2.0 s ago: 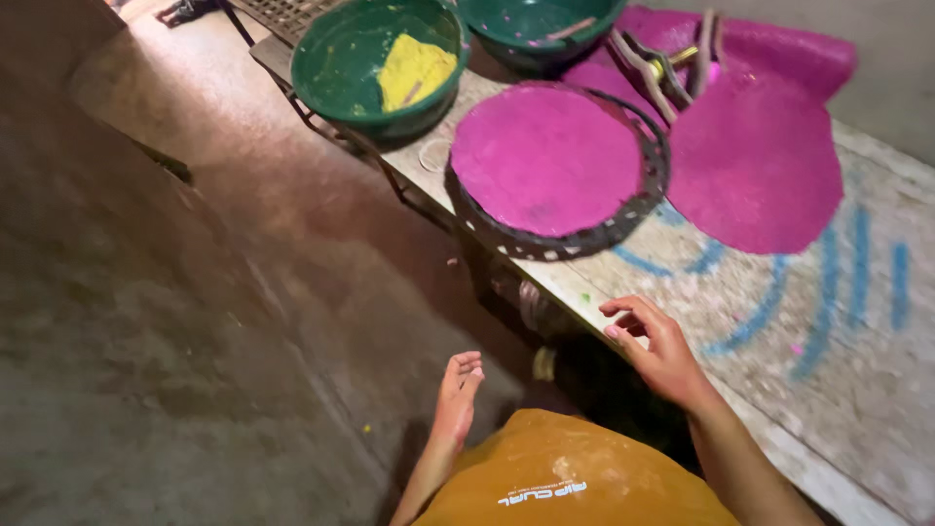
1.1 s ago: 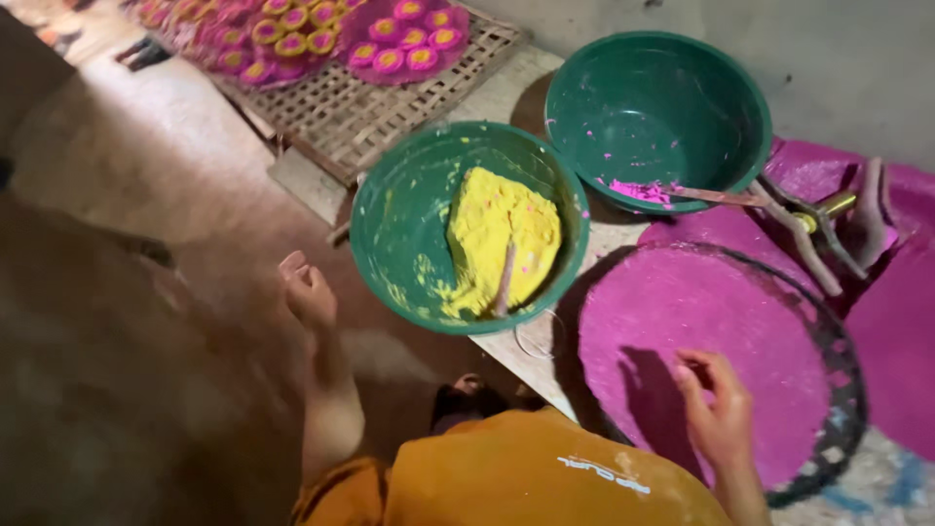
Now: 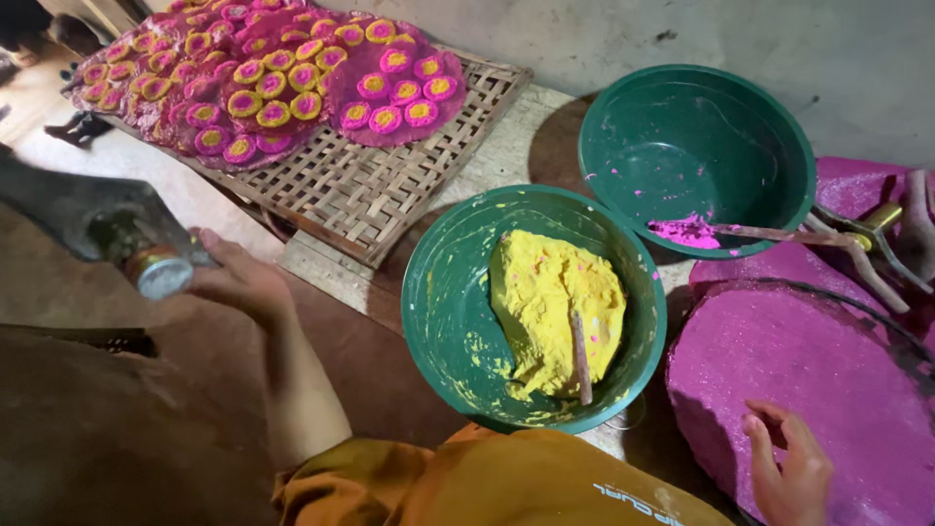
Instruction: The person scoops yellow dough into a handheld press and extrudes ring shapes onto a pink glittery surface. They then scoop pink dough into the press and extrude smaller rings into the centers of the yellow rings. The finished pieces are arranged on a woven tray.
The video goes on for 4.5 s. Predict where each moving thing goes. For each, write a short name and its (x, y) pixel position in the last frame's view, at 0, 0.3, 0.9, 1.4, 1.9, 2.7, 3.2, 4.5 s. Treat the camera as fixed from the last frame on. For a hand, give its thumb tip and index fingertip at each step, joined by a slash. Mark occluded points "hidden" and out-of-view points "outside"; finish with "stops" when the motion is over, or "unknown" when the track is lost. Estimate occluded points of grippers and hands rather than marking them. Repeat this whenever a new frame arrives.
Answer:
dark wooden press with silver-tipped nozzle: (120, 226) (154, 268) (177, 291) (337, 215) (397, 227) hidden hidden hidden
thin white ring: (621, 406) (621, 406) (621, 406) (621, 406) (621, 406) (621, 406) (621, 406) (647, 380)
round black perforated tray: (815, 409) (815, 409) (815, 409) (815, 409) (815, 409) (814, 405) (796, 403) (833, 400)
round pink glittery mat: (804, 409) (804, 409) (804, 409) (804, 409) (804, 409) (797, 401) (784, 401) hidden
round pink glittery mat: outside outside outside outside outside outside outside (857, 398)
left hand: (206, 236)/(171, 241) (240, 268)/(225, 263) (268, 293)/(259, 286) (341, 255)/(350, 263) (381, 262)/(377, 268) (696, 429)/(675, 373) (691, 413)/(665, 380) (657, 411)/(659, 404)
right hand: (752, 420)/(754, 404) (755, 412)/(757, 396) (743, 392)/(742, 377) (746, 395)/(748, 382) (776, 424)/(779, 412) (872, 394)/(908, 369) (881, 371)/(901, 351) (854, 464)/(830, 421)

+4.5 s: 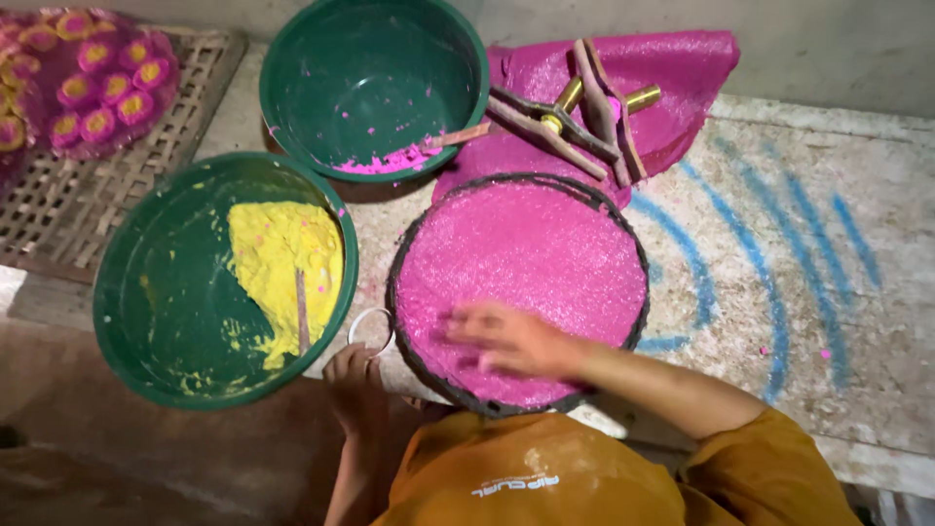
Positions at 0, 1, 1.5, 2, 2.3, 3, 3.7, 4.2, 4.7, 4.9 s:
press barrel with brass tube and dark handles: (558, 114) (605, 121) (507, 81) (101, 332) (135, 465) (14, 426) (75, 350) (74, 354) (79, 365) (84, 362)
wooden press plunger with white piston: (545, 137) (626, 87) (526, 67) (116, 292) (32, 500) (127, 365) (30, 268) (28, 278) (39, 292) (40, 288)
thin white ring: (371, 332) (466, 324) stops
green basin with yellow dough: (225, 281) (225, 281) (255, 282) (36, 314) stops
wooden spatula with yellow dough: (301, 310) (301, 310) (301, 310) (301, 310) (301, 310) (301, 310) (301, 310) (301, 310) (255, 327) (258, 354)
left hand: (373, 359)/(373, 352) (197, 376)/(172, 372) (159, 350)/(132, 328) (105, 390)/(13, 333) (126, 453)/(162, 414) (2, 465)/(74, 405) (89, 328)/(12, 310) (86, 330)/(0, 317) (91, 336)/(18, 321) (99, 334)/(21, 322)
right hand: (482, 355)/(460, 324) (646, 147)/(662, 145) (534, 156)/(523, 166) (155, 342)/(158, 321) (50, 486)/(27, 417) (165, 322)/(155, 294) (71, 301)/(45, 269) (174, 314)/(118, 305) (247, 321)/(254, 315) (274, 305)/(289, 302)

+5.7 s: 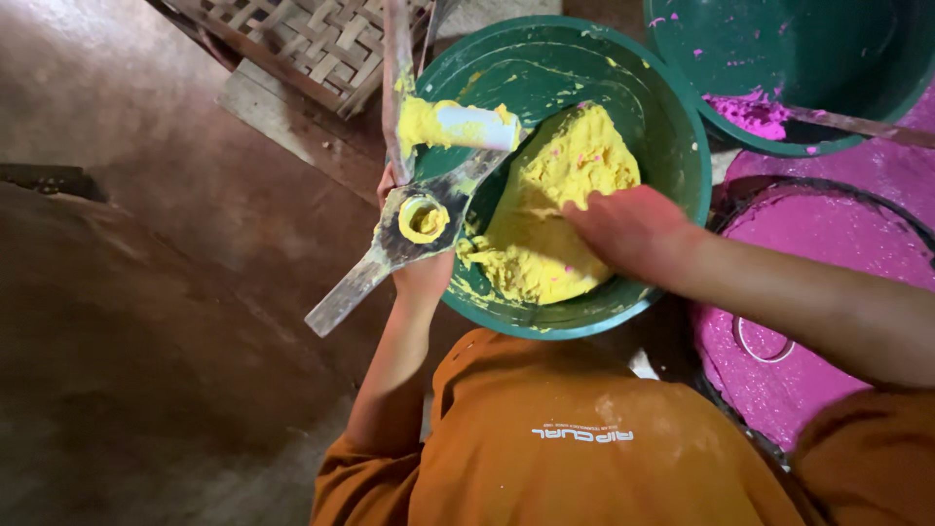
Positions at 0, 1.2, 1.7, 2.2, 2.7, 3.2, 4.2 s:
press barrel with brass tube and dark handles: (422, 221) (422, 224) (424, 223) (421, 220) (417, 221) (415, 224) (498, 225)
wooden press plunger with white piston: (411, 121) (411, 126) (413, 126) (411, 123) (404, 123) (402, 125) (548, 149)
wooden spatula with yellow dough: (570, 213) (517, 228) (505, 209) (508, 244) (540, 280) (524, 265) (586, 205)
left hand: (457, 199)/(403, 157) (462, 205)/(411, 164) (461, 203)/(412, 164) (459, 202)/(407, 160) (456, 202)/(404, 162) (453, 202)/(398, 163) (509, 227)/(494, 153)
right hand: (594, 233)/(575, 214) (548, 260)/(526, 226) (532, 245)/(516, 204) (535, 263)/(527, 238) (593, 289)/(552, 277) (574, 283)/(536, 262) (630, 224)/(608, 207)

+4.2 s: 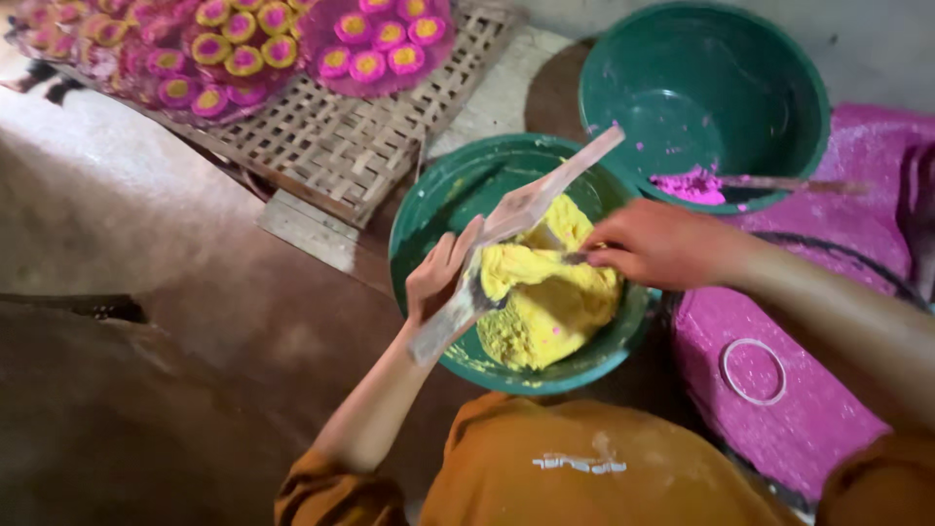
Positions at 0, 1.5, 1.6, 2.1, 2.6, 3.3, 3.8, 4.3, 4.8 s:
press barrel with brass tube and dark handles: (485, 285) (443, 231) (467, 239) (367, 199) (727, 384) outside outside outside (934, 448)
wooden press plunger with white piston: (519, 216) (457, 146) (460, 139) (386, 108) outside outside outside outside outside
thin white ring: (752, 371) (752, 371) (752, 371) (752, 371) (752, 371) (752, 371) (752, 371) (812, 363) (859, 387)
round black perforated tray: (811, 368) (811, 368) (811, 368) (811, 368) (811, 368) (811, 368) (849, 358) (926, 353) (926, 353)
round pink glittery mat: (808, 371) (808, 371) (808, 371) (808, 371) (808, 371) (808, 371) (845, 357) (930, 355) (930, 355)
wooden spatula with yellow dough: (562, 259) (529, 271) (537, 238) (504, 318) (544, 326) stops
left hand: (495, 285)/(474, 225) (472, 229)/(432, 180) (484, 241)/(463, 204) (415, 215)/(404, 203) (748, 423)/(773, 373) outside (720, 369)/(686, 336) (793, 348)/(782, 323) (880, 300)/outside
right hand: (594, 270)/(575, 258) (562, 295)/(547, 264) (566, 269)/(559, 238) (542, 356)/(519, 312) outside outside outside outside outside/(931, 482)

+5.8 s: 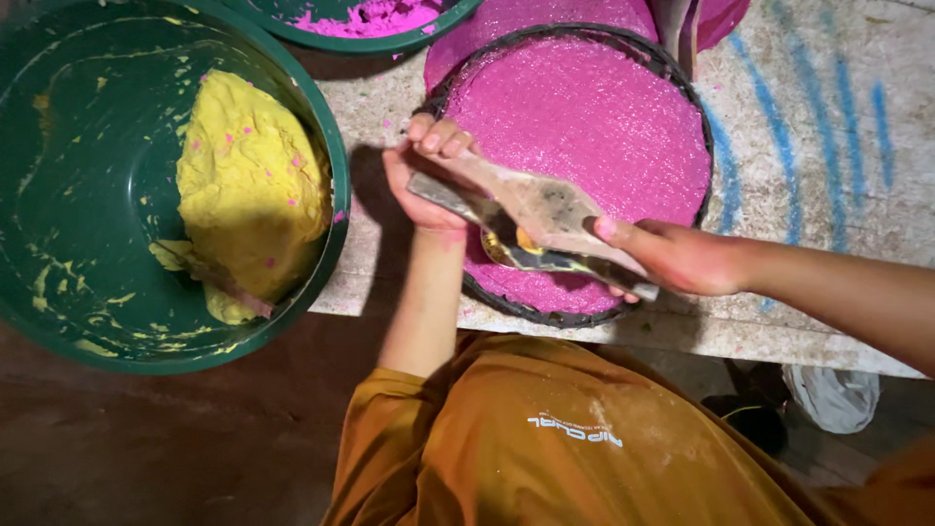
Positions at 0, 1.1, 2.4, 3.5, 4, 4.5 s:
press barrel with brass tube and dark handles: (526, 245) (655, 198) (676, 198) (525, 191) (504, 204) (645, 188)
wooden press plunger with white piston: (548, 209) (722, 179) (761, 206) (546, 165) (519, 173) (695, 177)
thin white ring: (521, 233) (521, 233) (504, 207) stops
left hand: (396, 147)/(417, 141) (518, 226)/(507, 146) (499, 246)/(502, 239) (400, 102)/(429, 114) (371, 94)/(409, 110) (511, 252)/(490, 161)
right hand: (604, 222)/(607, 288) (778, 218)/(709, 260) (809, 268)/(678, 250) (585, 178)/(593, 210) (559, 191)/(565, 221) (743, 219)/(669, 248)

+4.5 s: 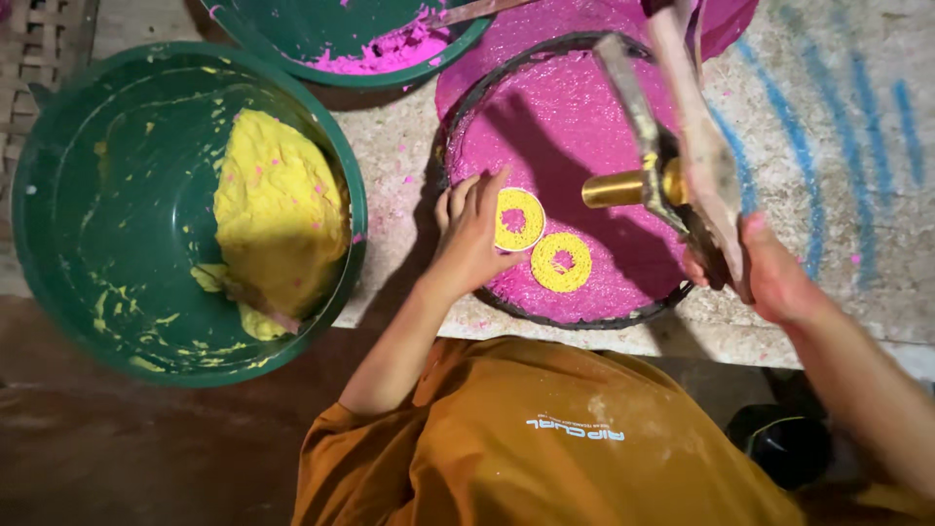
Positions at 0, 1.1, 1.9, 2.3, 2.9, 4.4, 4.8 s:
press barrel with brass tube and dark handles: (657, 186) (703, 180) (485, 188) (512, 180) (522, 187) (584, 436) (445, 509)
wooden press plunger with white piston: (709, 172) (760, 174) (504, 162) (529, 156) (538, 164) (638, 471) outside
thin white ring: (514, 219) (507, 187) (489, 178) stops
left hand: (525, 257)/(499, 168) (499, 220)/(501, 216) (345, 103)/(386, 123) (387, 102)/(417, 130) (399, 105)/(431, 123) (590, 434)/(624, 401) (435, 494)/(451, 448)
right hand: (761, 213)/(686, 245) (792, 235)/(685, 242) (546, 171)/(561, 203) (563, 162)/(591, 188) (576, 170)/(590, 189) (694, 458)/(674, 361) (590, 522)/(592, 458)

